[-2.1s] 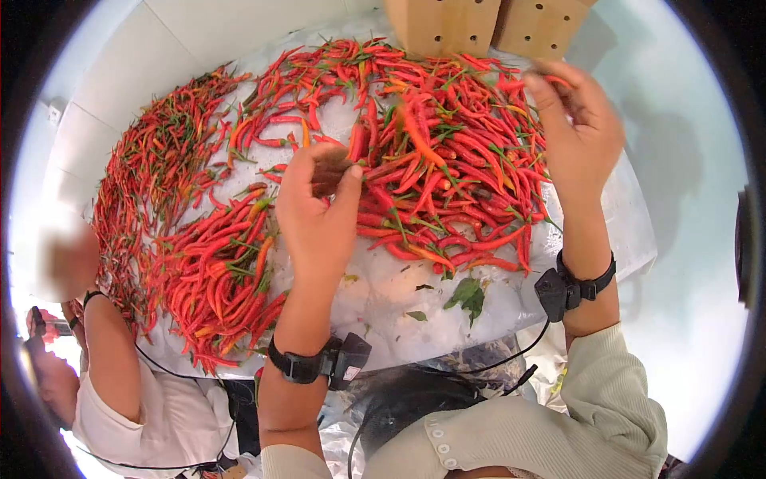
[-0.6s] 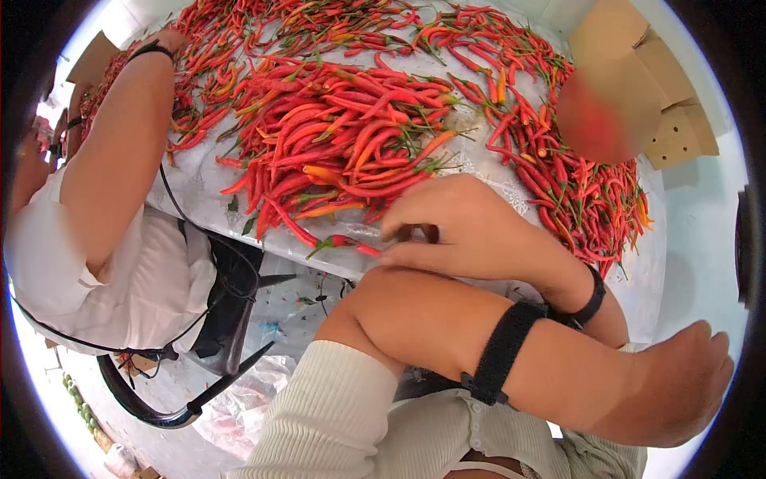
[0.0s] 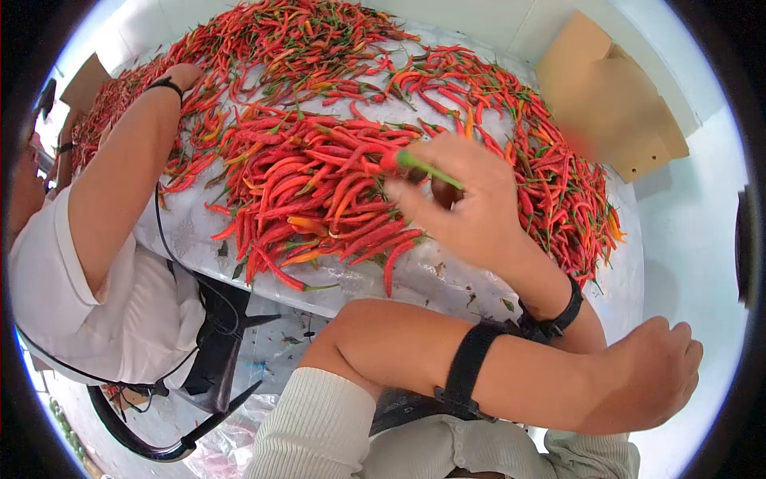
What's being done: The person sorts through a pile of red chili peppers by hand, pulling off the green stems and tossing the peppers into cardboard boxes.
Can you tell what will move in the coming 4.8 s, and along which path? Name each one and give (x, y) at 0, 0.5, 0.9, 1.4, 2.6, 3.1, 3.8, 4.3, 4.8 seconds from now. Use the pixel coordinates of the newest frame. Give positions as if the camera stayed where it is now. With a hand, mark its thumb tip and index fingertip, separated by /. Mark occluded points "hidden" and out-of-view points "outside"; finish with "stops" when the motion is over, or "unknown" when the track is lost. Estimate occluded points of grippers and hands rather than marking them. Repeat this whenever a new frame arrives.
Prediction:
small bunch of red chilies: hidden hidden hidden (558, 196) (572, 205) (571, 205) (536, 162) (539, 166) (548, 170)
left hand: (661, 391)/(667, 375) (597, 176)/(587, 162) (540, 176)/(532, 176) (541, 161)/(537, 162) (568, 205)/(567, 202) (567, 204)/(569, 203) (534, 165)/(529, 165) (541, 174)/(532, 168) (552, 179)/(549, 174)
right hand: (398, 194)/(403, 168) (576, 177)/(579, 173) (554, 223)/(570, 213) (579, 200)/(576, 194) (589, 202)/(593, 172) (587, 203)/(590, 174) (570, 208)/(571, 197) (567, 213)/(572, 198) (590, 198)/(590, 196)

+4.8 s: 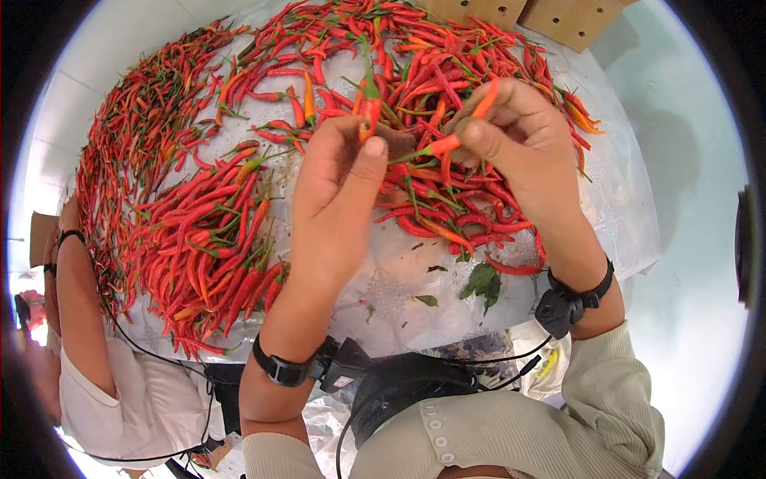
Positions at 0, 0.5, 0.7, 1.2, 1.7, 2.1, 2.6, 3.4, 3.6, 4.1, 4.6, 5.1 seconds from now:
small bunch of red chilies: (369, 120) (297, 128) (293, 134) (355, 137) (387, 160) (431, 194) hidden hidden hidden hidden hidden hidden
orange-red chili with green stem: hidden hidden hidden hidden hidden hidden hidden hidden hidden (463, 114) (394, 158) (389, 158)
left hand: (375, 133)/(381, 119) (319, 129)/(329, 122) (315, 134)/(323, 129) (367, 134)/(393, 148) (412, 173)/(422, 162) (447, 245)/(446, 224) (379, 157)/(381, 144) (387, 160)/(384, 152) (402, 165)/(394, 161) (403, 159)/(404, 140) (382, 142)/(387, 134) (365, 132)/(381, 130)
right hand: (460, 126)/(468, 118) (425, 139)/(421, 119) (426, 141)/(420, 118) (439, 142)/(432, 125) (447, 140)/(438, 114) (424, 200)/(437, 186) unknown

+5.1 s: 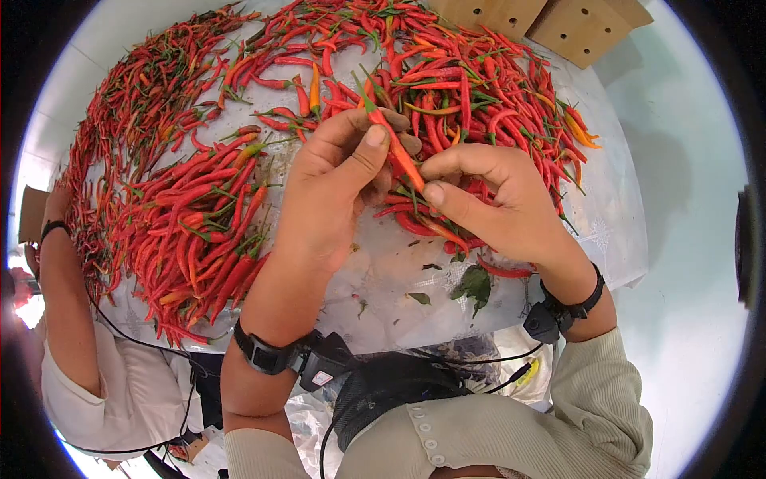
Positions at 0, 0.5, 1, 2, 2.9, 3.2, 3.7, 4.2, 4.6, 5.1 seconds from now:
bunch of red and orange chilies: hidden hidden hidden hidden (316, 145) (332, 156) (363, 183) (358, 167) (361, 171) (377, 181)
left hand: (378, 123)/(393, 122) (397, 147)/(396, 121) (386, 142)/(373, 125) (390, 145)/(387, 140) (320, 124)/(329, 118) (336, 127)/(349, 132) (377, 127)/(391, 137) (355, 122)/(366, 129) (366, 128)/(378, 133) (386, 136)/(395, 130)
right hand: (432, 193)/(426, 184) (420, 208)/(423, 206) unknown

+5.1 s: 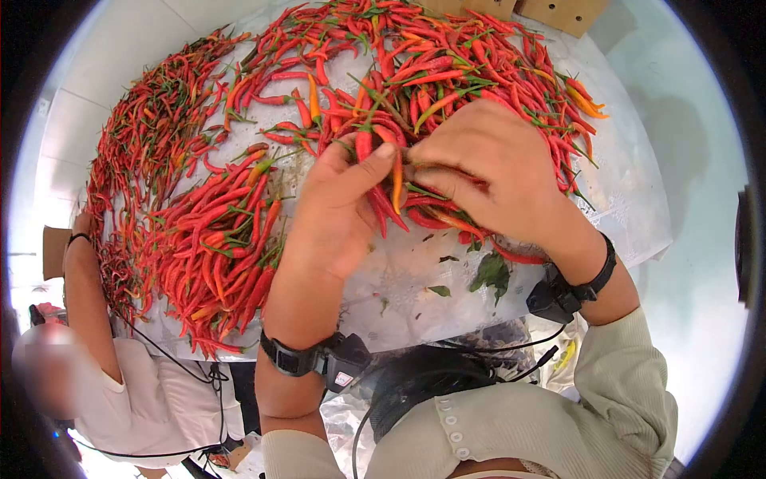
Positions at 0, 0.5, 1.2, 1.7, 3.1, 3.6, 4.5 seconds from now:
bunch of red and orange chilies: (378, 182) (359, 190) (372, 197) (349, 192) (378, 198) (369, 185) (369, 192)
left hand: (379, 138)/(389, 130) (368, 142)/(371, 140) (384, 144)/(396, 143) (349, 138)/(356, 131) (394, 154)/(393, 139) (381, 152)/(375, 126) (379, 154)/(386, 134)
right hand: (429, 172)/(429, 152) (451, 136)/(457, 122) (454, 142)/(444, 113) (436, 166)/(434, 149) (444, 144)/(453, 118) (444, 149)/(445, 149) (478, 165)/(472, 149)

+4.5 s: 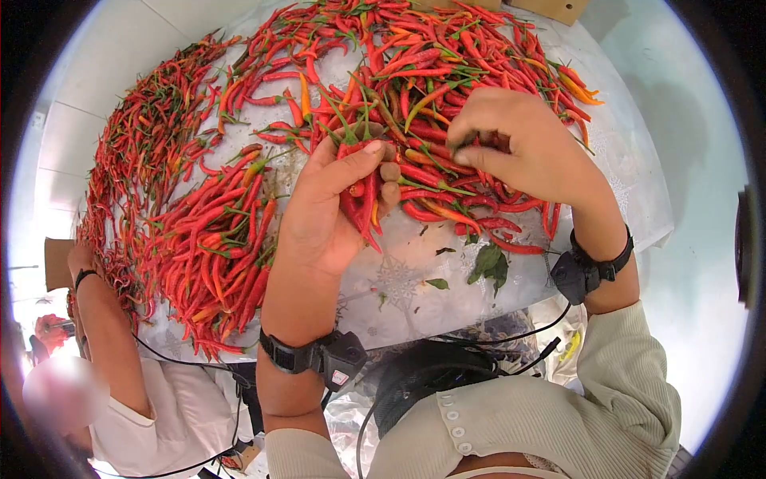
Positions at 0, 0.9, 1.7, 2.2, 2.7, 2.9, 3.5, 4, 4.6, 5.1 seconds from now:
bunch of red and orange chilies: (360, 186) (356, 183) (351, 183) (348, 180) (371, 188) (363, 192) (351, 186) (341, 181) (339, 177) (318, 173)
long red chili: hidden hidden hidden hidden hidden hidden (448, 91) (430, 97) (416, 117) hidden
left hand: (369, 147)/(376, 128) (381, 153)/(371, 131) (357, 138)/(362, 130) (350, 131)/(355, 122) (385, 147)/(385, 131) (381, 145)/(379, 126) (362, 138)/(358, 128) (360, 129)/(340, 119) (362, 133)/(337, 124) (317, 123)/(314, 131)

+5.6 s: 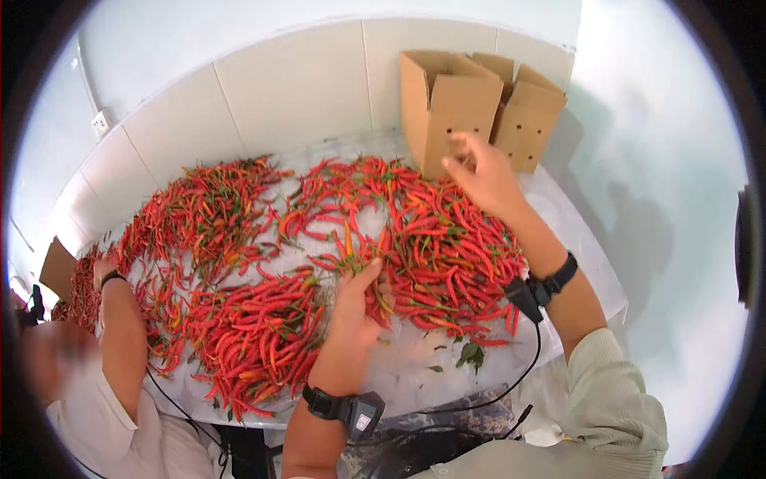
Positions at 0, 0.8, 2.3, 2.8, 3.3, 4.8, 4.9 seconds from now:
bunch of red and orange chilies: (372, 293) (383, 300) (370, 294) (378, 298) (392, 296) (380, 293) (382, 292)
left hand: (374, 260)/(376, 264) (381, 269)/(389, 269) (365, 262)/(369, 261) (381, 265)/(388, 267) (397, 273)/(401, 264) (375, 266)/(383, 259) (377, 267)/(384, 259)
right hand: (449, 162)/(454, 138) (430, 269)/(429, 260) (428, 284)/(435, 274) (435, 262)/(431, 262) (432, 258)/(434, 249) (441, 304)/(446, 293) (442, 301)/(446, 290)

